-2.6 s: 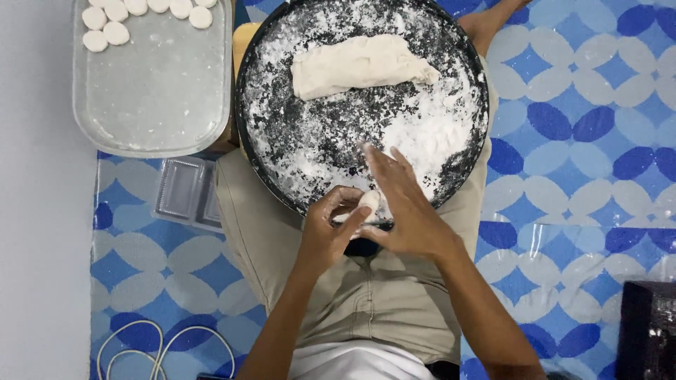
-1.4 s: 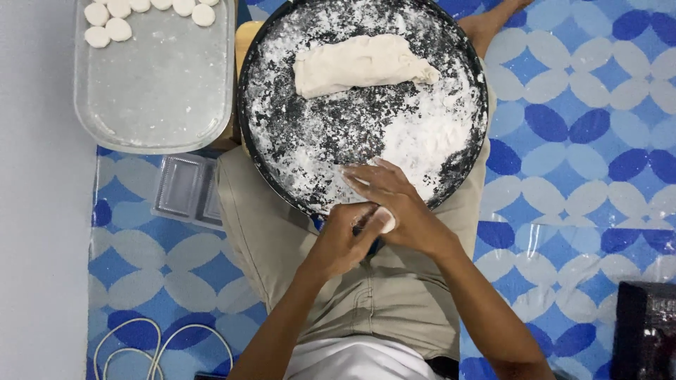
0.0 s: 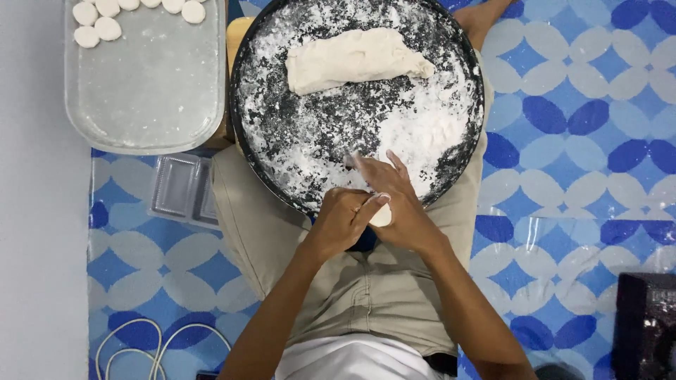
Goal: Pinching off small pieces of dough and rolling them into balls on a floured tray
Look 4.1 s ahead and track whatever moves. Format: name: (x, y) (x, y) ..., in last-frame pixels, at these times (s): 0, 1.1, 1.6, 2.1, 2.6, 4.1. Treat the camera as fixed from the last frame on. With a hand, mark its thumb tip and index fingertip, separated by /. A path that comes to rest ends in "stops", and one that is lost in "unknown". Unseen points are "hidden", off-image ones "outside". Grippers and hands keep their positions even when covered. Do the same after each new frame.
small piece of white dough: (380, 214) (379, 221) (380, 213) (378, 213) (364, 206) hidden
left hand: (383, 191)/(358, 222) (374, 235)/(386, 219) (392, 226)/(389, 223) (387, 221)/(386, 223) (380, 202)/(373, 174) (352, 129)/(340, 90)
right hand: (359, 211)/(352, 160) (352, 230)/(346, 188) (382, 235)/(352, 183) (358, 225)/(353, 181) (431, 162)/(403, 102) (399, 210)/(378, 124)

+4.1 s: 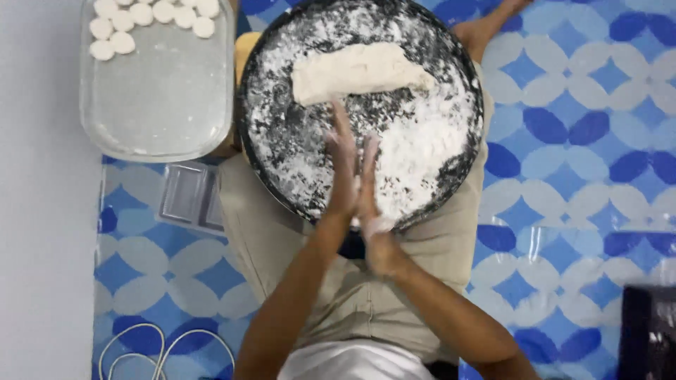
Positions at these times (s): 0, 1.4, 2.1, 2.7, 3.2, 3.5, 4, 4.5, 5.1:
small piece of white dough: hidden (372, 174) (364, 172) (370, 163) (345, 156) (352, 175) (376, 160) (358, 156) (350, 147)
left hand: (354, 146)/(342, 110) (376, 184)/(341, 123) (355, 169)/(366, 124) (343, 155)/(352, 123) (331, 144)/(338, 94) (341, 130)/(336, 87) (370, 153)/(370, 115) (335, 142)/(345, 103) (306, 120)/(333, 76)
right hand: (395, 218)/(376, 139) (420, 138)/(394, 83) (433, 103)/(421, 58) (427, 137)/(389, 102) (491, 110)/(465, 55) (431, 104)/(419, 46) (437, 103)/(410, 67) (423, 123)/(378, 73) (413, 138)/(384, 106)

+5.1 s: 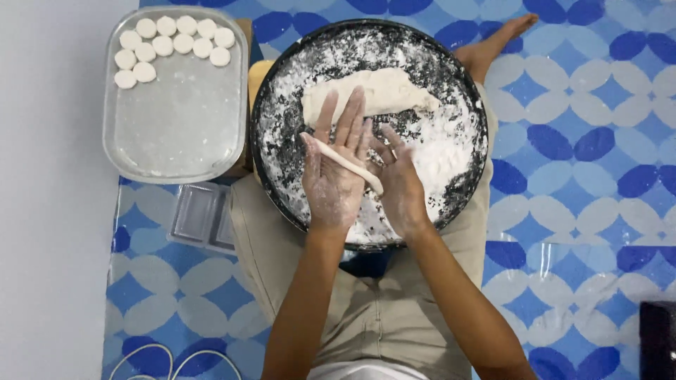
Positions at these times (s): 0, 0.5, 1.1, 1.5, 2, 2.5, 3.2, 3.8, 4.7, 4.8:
small piece of white dough: (346, 164) (364, 178) (402, 172) (374, 189) (378, 189) (376, 187) (386, 187) (390, 193) (390, 192) (383, 195)
left hand: (304, 139)/(329, 99) (294, 152)/(345, 143) (346, 181)/(336, 156) (376, 195)/(373, 180) (363, 193)/(377, 185) (366, 198)/(371, 186) (344, 193)/(357, 183) (355, 195)/(368, 207) (391, 205)/(386, 202) (383, 204)/(391, 209)
right hand: (405, 155)/(378, 126) (419, 159)/(413, 150) (401, 174)/(411, 156) (379, 190)/(388, 180) (389, 187)/(396, 171) (400, 178)/(406, 162) (423, 173)/(434, 159) (422, 177)/(431, 161) (421, 180)/(429, 167) (416, 180)/(419, 167)

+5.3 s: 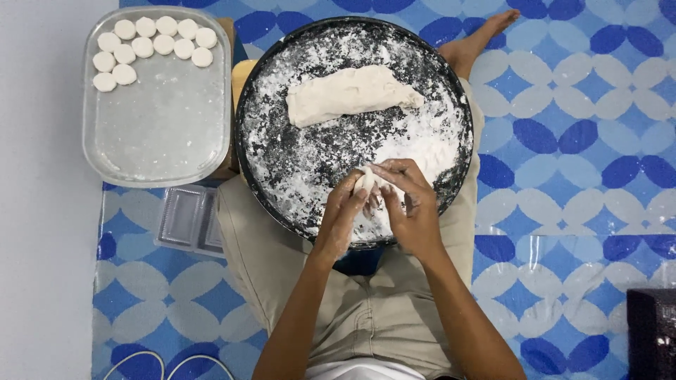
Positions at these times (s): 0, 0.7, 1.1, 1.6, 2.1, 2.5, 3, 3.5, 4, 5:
small piece of white dough: (368, 182) (359, 180) (357, 182) (367, 180) (378, 178) (373, 169) (346, 163) (345, 166) (355, 177) (359, 176)
left hand: (364, 188)/(378, 185) (355, 182)/(361, 180) (346, 174)/(358, 172) (367, 192)/(357, 154) (377, 171)/(368, 132) (373, 180)/(377, 151) (344, 153)/(340, 140) (329, 168)/(339, 130) (346, 187)/(337, 140) (346, 157)/(341, 115)
right hand: (380, 187)/(372, 167) (366, 193)/(366, 169) (364, 185)/(379, 158) (405, 155)/(370, 97) (405, 167)/(383, 128) (425, 141)/(393, 99) (340, 162)/(354, 127) (347, 194)/(340, 161) (373, 178)/(350, 136) (433, 151)/(385, 100)

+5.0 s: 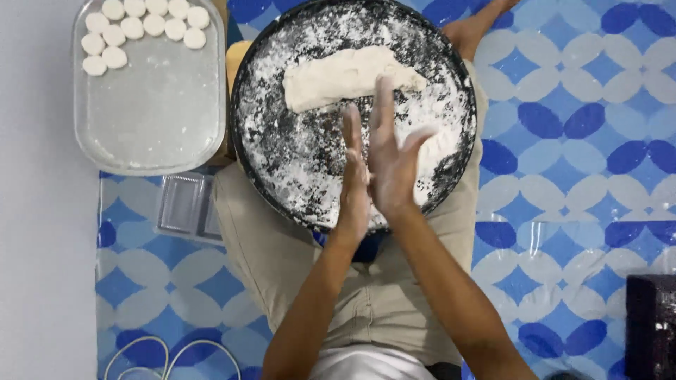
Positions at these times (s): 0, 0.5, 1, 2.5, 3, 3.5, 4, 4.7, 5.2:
small piece of white dough: (360, 169) (366, 182) (375, 182) (372, 143) (356, 157) (381, 199) (391, 191) (395, 207) (367, 220)
left hand: (346, 150)/(340, 104) (355, 162)/(363, 145) (329, 149)/(356, 152) (374, 173)/(351, 140) (362, 168)/(354, 146) (390, 209)/(382, 169) (390, 198)/(398, 183) (392, 196)/(383, 214) (395, 212)/(383, 228)
right hand: (437, 142)/(386, 89) (451, 126)/(414, 79) (434, 160)/(401, 136) (423, 161)/(372, 121) (367, 191)/(369, 141) (364, 211)/(357, 150) (391, 169)/(395, 124) (390, 256)/(366, 148) (364, 222)/(347, 174)

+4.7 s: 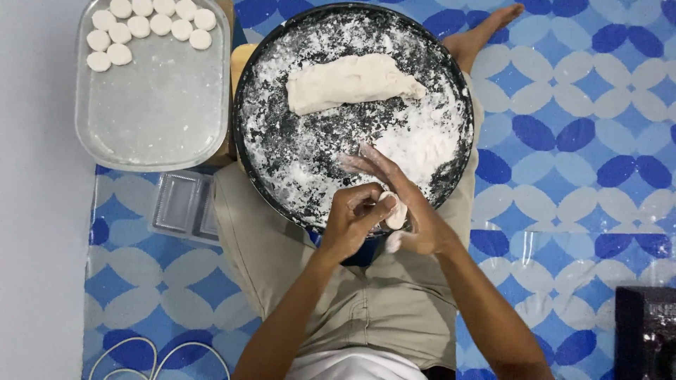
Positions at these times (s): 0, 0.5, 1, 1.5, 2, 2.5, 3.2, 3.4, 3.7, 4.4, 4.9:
small piece of white dough: (394, 210) (365, 222) (379, 209) (380, 215) (380, 209) (381, 205) (388, 211) (384, 215) (379, 219) (396, 210) (377, 229)
left hand: (391, 200)/(381, 217) (393, 216)/(381, 232) (380, 208)/(380, 197) (378, 189)/(367, 218) (372, 196)/(359, 216) (372, 201)/(380, 208) (384, 212)/(387, 213) (392, 225)/(387, 221) (391, 218)/(365, 239) (392, 221)/(388, 216) (383, 235)/(365, 242)
right hand: (387, 257)/(368, 150) (362, 224)/(347, 176) (396, 183)/(378, 140) (340, 250)/(364, 145) (361, 223)/(360, 144) (371, 198)/(392, 143) (371, 221)/(354, 164) (385, 244)/(361, 161) (370, 228)/(355, 168) (374, 214)/(361, 174) (357, 244)/(343, 173)

